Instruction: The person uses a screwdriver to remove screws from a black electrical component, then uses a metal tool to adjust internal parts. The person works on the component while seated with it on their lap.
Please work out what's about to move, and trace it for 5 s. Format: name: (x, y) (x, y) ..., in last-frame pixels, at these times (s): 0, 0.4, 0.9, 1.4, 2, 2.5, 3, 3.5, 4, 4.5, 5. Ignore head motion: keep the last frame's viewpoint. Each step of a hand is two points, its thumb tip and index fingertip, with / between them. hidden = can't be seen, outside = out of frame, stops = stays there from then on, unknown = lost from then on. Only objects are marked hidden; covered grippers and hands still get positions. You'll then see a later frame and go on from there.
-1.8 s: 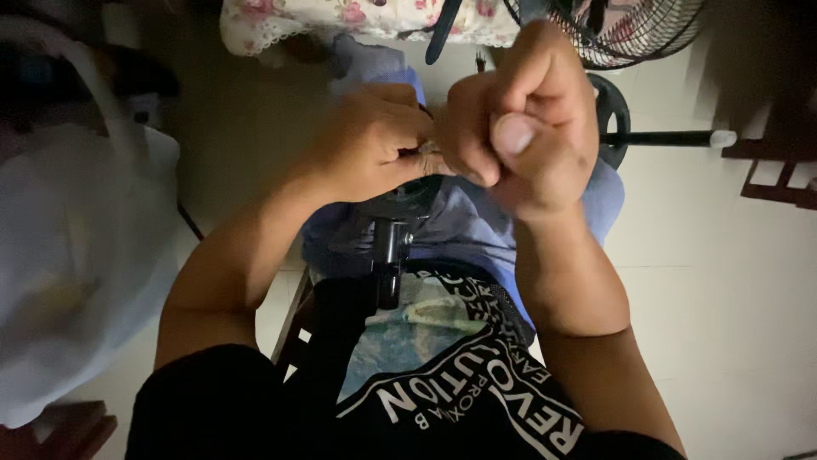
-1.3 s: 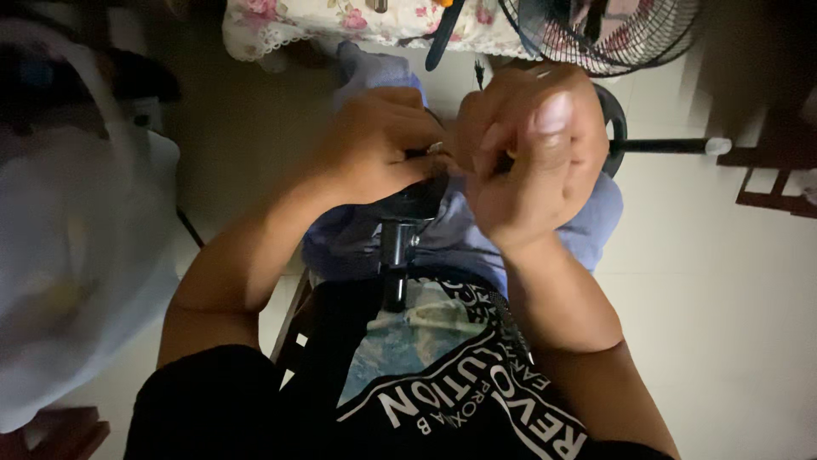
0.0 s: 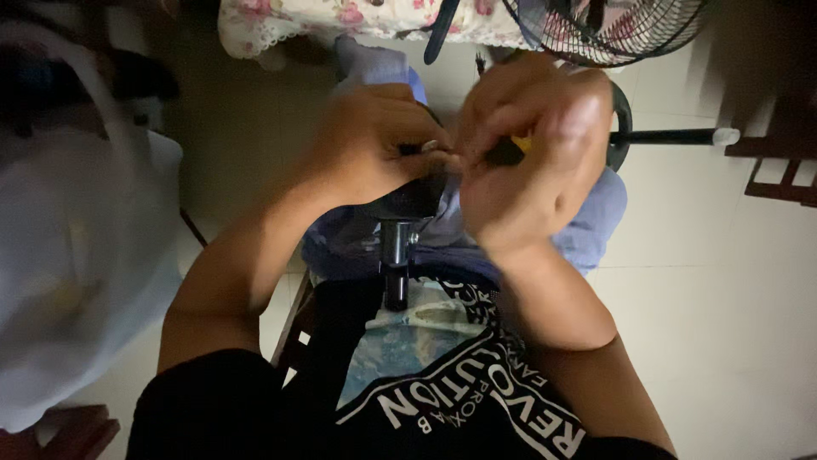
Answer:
black fan motor: (403, 195) (400, 200) (391, 164) (385, 175) (372, 165) (384, 169) (367, 142) (360, 138) (361, 138) (360, 146) (367, 153)
black and yellow screwdriver: (508, 148) (568, 125) (475, 181) hidden hidden outside outside outside outside stops
small thin yellow screwdriver: hidden hidden hidden outside outside outside outside outside outside outside (471, 125)
left hand: (455, 168)/(446, 148) (449, 185)/(449, 152) (332, 121)/(370, 87) (308, 121)/(348, 107) (296, 102)/(354, 89) (302, 96)/(353, 81) (294, 86)/(354, 72) (287, 95)/(348, 82) (286, 94)/(346, 76) (284, 101)/(341, 79) (285, 110)/(337, 85)
right hand: (587, 112)/(512, 115) (604, 96)/(522, 119) (428, 190)/(431, 134) (440, 185)/(434, 123) (433, 142)/(407, 94) outside outside (380, 14)/outside outside outside (447, 156)/(439, 144)

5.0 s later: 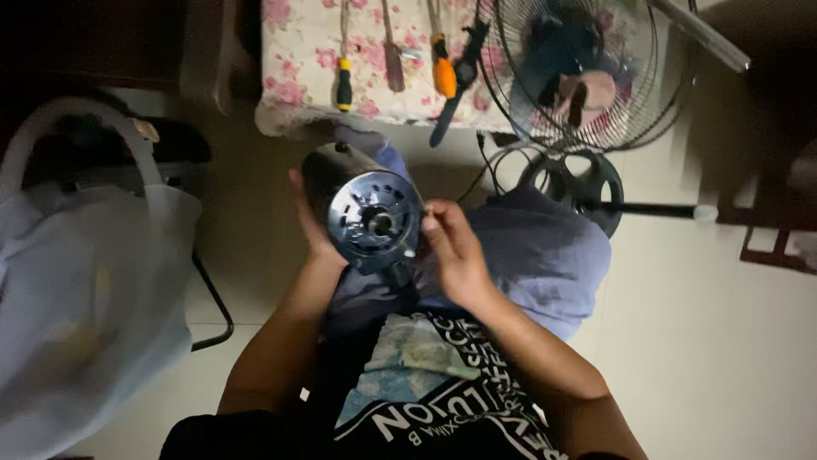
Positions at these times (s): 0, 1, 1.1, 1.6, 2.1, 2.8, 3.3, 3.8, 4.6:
black fan motor: (365, 212) (382, 240) stops
small thin yellow screwdriver: (426, 212) (448, 256) (438, 267) (422, 257) (411, 256) (406, 256) (412, 253) (408, 251) (413, 246)
left hand: (294, 176)/(341, 155) (384, 226)/(397, 202) (379, 216)/(393, 196) (380, 222)/(393, 198) (382, 226)/(392, 202) (385, 227)/(393, 205) (385, 225)/(394, 204) (384, 219)/(392, 201) (386, 218)/(394, 200)
right hand: (432, 220)/(425, 208) (436, 252)/(430, 235) (437, 272)/(430, 256) (431, 268)/(414, 269) (433, 271)/(418, 270) (434, 272)/(419, 275) (431, 261)/(419, 264) (437, 277)/(425, 249) (420, 260)/(410, 252)

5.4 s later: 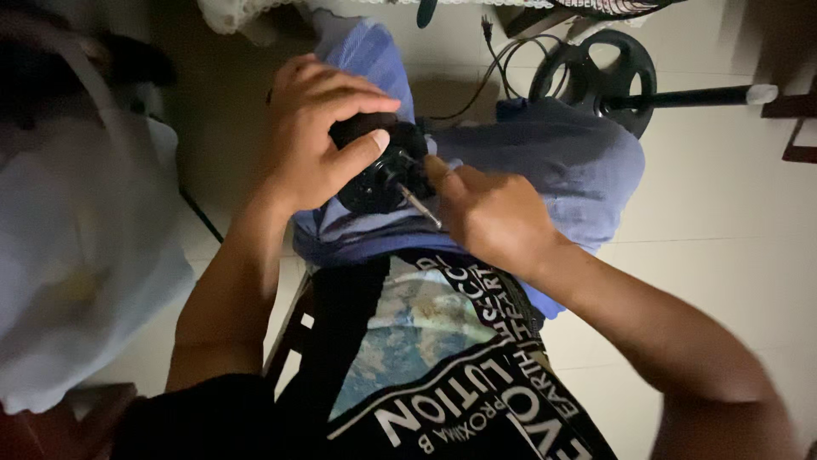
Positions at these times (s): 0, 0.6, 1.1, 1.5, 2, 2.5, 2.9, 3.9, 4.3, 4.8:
small thin yellow screwdriver: (416, 162) (416, 159) (429, 135) (488, 146) (414, 165) (415, 162) (414, 160) (418, 162) (419, 164) (423, 154)
right hand: (448, 198)/(435, 155) (443, 194)/(428, 161) (458, 182)/(433, 139) (497, 173)/(490, 141) (437, 197)/(427, 169) (438, 196)/(433, 161) (441, 201)/(431, 167) (444, 196)/(436, 167) (441, 194)/(434, 170) (441, 177)/(428, 155)

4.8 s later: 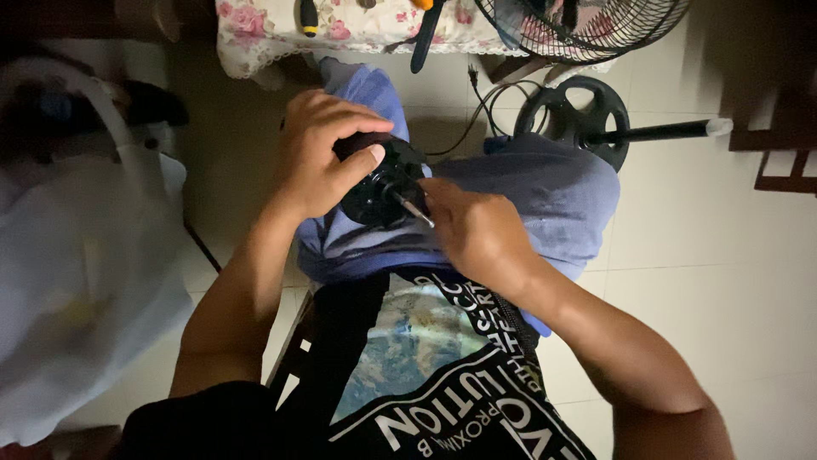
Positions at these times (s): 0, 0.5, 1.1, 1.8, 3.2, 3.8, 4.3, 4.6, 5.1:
right hand: (432, 202)/(420, 182) (458, 211)/(429, 172) (433, 184)/(416, 194) (424, 192)/(415, 162) (440, 202)/(426, 168) (439, 202)/(429, 192) (428, 203)/(416, 196) (428, 204)/(412, 205) (434, 199)/(417, 209)

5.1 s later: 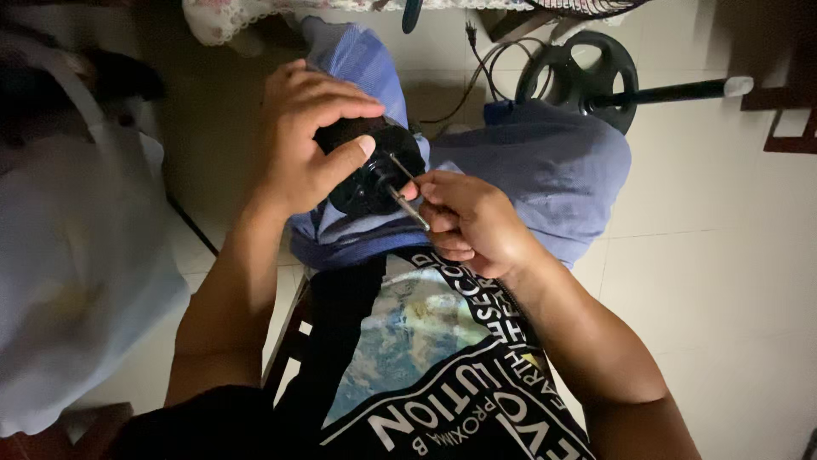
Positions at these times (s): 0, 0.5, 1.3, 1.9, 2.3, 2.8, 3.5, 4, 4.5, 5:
small thin yellow screwdriver: (407, 172) (409, 159) (415, 169) (413, 170) (412, 170) (413, 171) (414, 175) (407, 156) (410, 168) (409, 163)
right hand: (431, 183)/(412, 194) (430, 197)/(423, 167) (427, 188)/(420, 171) (426, 188)/(416, 181) (429, 190)/(421, 180) (425, 190)/(409, 186) (426, 189)/(423, 208) (428, 192)/(425, 173) (424, 183)/(411, 193) (424, 180)/(418, 172)

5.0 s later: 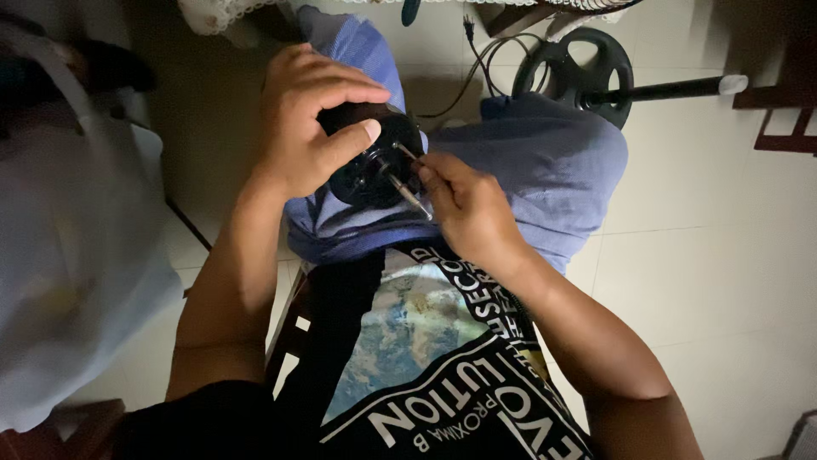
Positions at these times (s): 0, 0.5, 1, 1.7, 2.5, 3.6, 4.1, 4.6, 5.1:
black fan motor: (370, 152) (372, 153) (372, 152) (380, 152) (376, 153) (371, 148) (373, 157) (382, 163) (376, 148)
left hand: (375, 128)/(381, 99) (378, 126)/(382, 100) (377, 129)/(385, 103) (386, 122)/(389, 97) (387, 126)/(389, 101) (375, 121)/(379, 98) (382, 140)/(388, 109) (395, 145)/(399, 120) (379, 118)/(388, 97)
right hand: (424, 173)/(419, 165) (427, 184)/(425, 162) (428, 180)/(423, 165) (431, 162)/(427, 164) (428, 165)/(420, 184) (422, 165)/(409, 179) (430, 181)/(416, 189) (430, 180)/(429, 181) (443, 175)/(430, 138)

